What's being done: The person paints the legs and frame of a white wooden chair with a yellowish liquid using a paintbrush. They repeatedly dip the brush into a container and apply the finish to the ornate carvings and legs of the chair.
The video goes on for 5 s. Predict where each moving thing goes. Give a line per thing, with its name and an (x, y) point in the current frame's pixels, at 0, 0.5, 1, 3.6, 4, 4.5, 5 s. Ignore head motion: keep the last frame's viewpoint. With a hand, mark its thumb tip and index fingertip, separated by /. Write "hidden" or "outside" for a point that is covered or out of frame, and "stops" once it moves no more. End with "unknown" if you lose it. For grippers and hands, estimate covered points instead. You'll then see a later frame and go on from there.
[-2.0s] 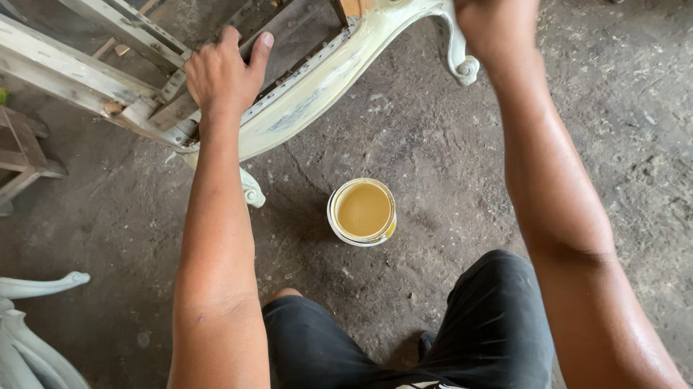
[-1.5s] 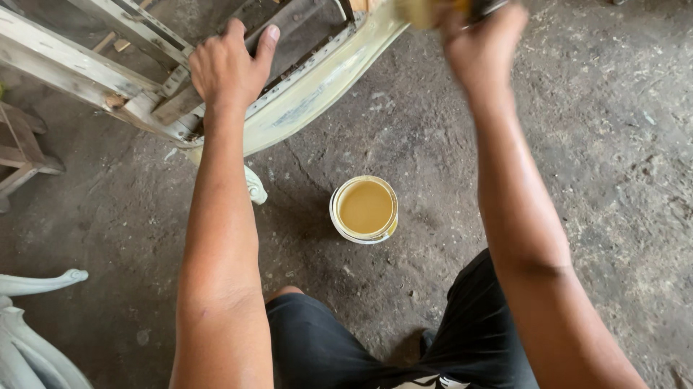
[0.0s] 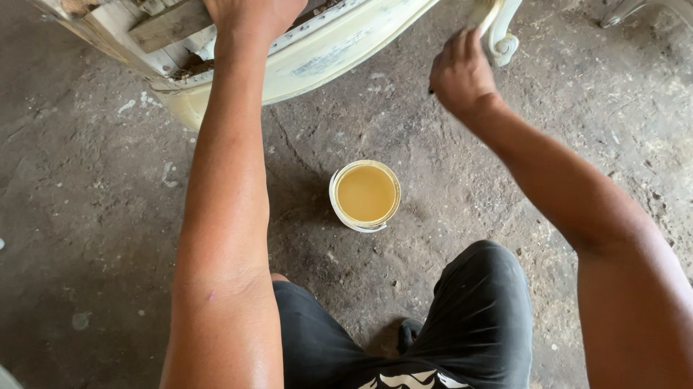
paintbrush with yellow and black handle: (480, 24) (474, 83) (532, 57) hidden (552, 25) (544, 18) (512, 62)
white carved wooden chair frame: hidden hidden (283, 33) (302, 19) stops
right hand: (438, 66)/(458, 56) (445, 110)/(454, 106) (536, 54)/(528, 58) unknown

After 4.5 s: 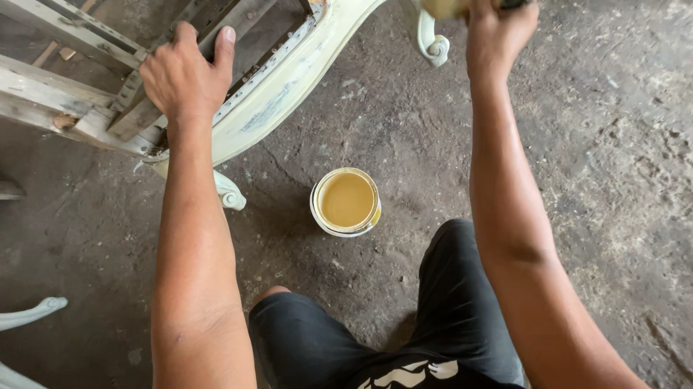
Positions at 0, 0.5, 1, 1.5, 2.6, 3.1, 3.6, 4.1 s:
paintbrush with yellow and black handle: (468, 5) (457, 51) (433, 56) (442, 68) (457, 101) (466, 89) (470, 31) (487, 21)
right hand: outside (461, 41)/(459, 44) (436, 59)/(434, 62) (453, 61)/(446, 60) (458, 104)/(460, 99) (476, 87)/(473, 87) (515, 3)/(502, 19) (485, 7)/(479, 9)

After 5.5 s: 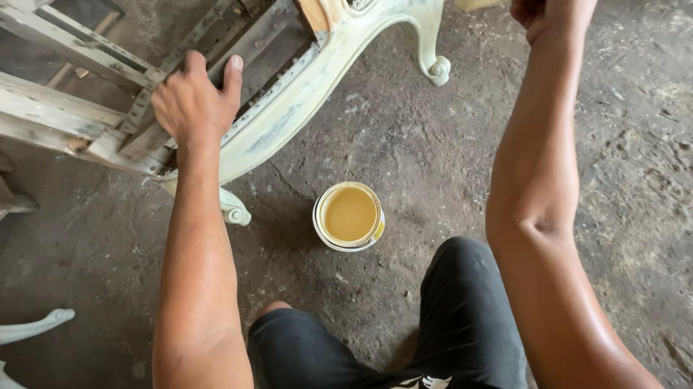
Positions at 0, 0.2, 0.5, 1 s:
paintbrush with yellow and black handle: hidden outside (460, 40) (457, 26)
white carved wooden chair frame: (249, 81) (253, 78) (262, 68) (275, 76)
left hand: (235, 59)/(201, 75) (238, 64)/(207, 77) (241, 69)/(211, 76) (254, 78)/(224, 82)

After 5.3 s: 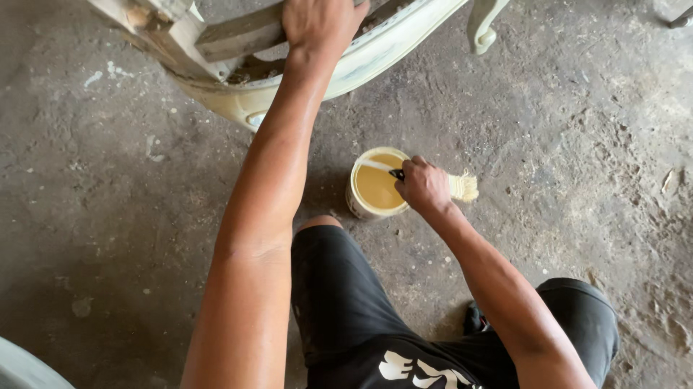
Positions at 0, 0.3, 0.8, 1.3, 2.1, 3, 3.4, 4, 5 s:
paintbrush with yellow and black handle: (442, 184) (447, 187) (453, 183) (444, 184) (467, 180) (383, 209) (445, 193) (456, 163) (315, 271)
white carved wooden chair frame: hidden (333, 38) (386, 72) (432, 85) (343, 157) stops
small white paint bucket: (379, 184) (403, 190) (445, 175) (454, 168) (421, 199) (392, 225) stops
right hand: (399, 181)/(404, 173) (406, 193)/(411, 185) (421, 196)/(422, 188) (420, 194)/(420, 186) (462, 183)/(468, 177) (373, 212)/(378, 212) (446, 188)/(449, 184) (474, 172)/(476, 168) (274, 268)/(222, 264)

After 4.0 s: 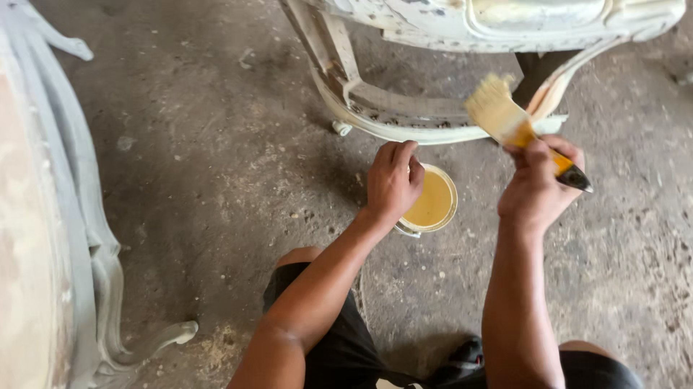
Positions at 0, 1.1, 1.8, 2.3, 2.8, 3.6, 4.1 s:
paintbrush with yellow and black handle: (524, 132) outside (483, 94) (474, 85) (475, 88) (630, 108) (567, 77)
left hand: (412, 160)/(412, 142) (431, 139)/(429, 126) (433, 144)/(433, 131) (430, 152)/(432, 140) (431, 162)/(431, 146) (427, 164)/(431, 153) (427, 155)/(428, 147)
right hand: (536, 146)/(540, 142) outside (476, 121)/(474, 111) (479, 114)/(477, 110) (474, 109)/(474, 103) (590, 108)/(589, 108) (551, 70)/(559, 59)

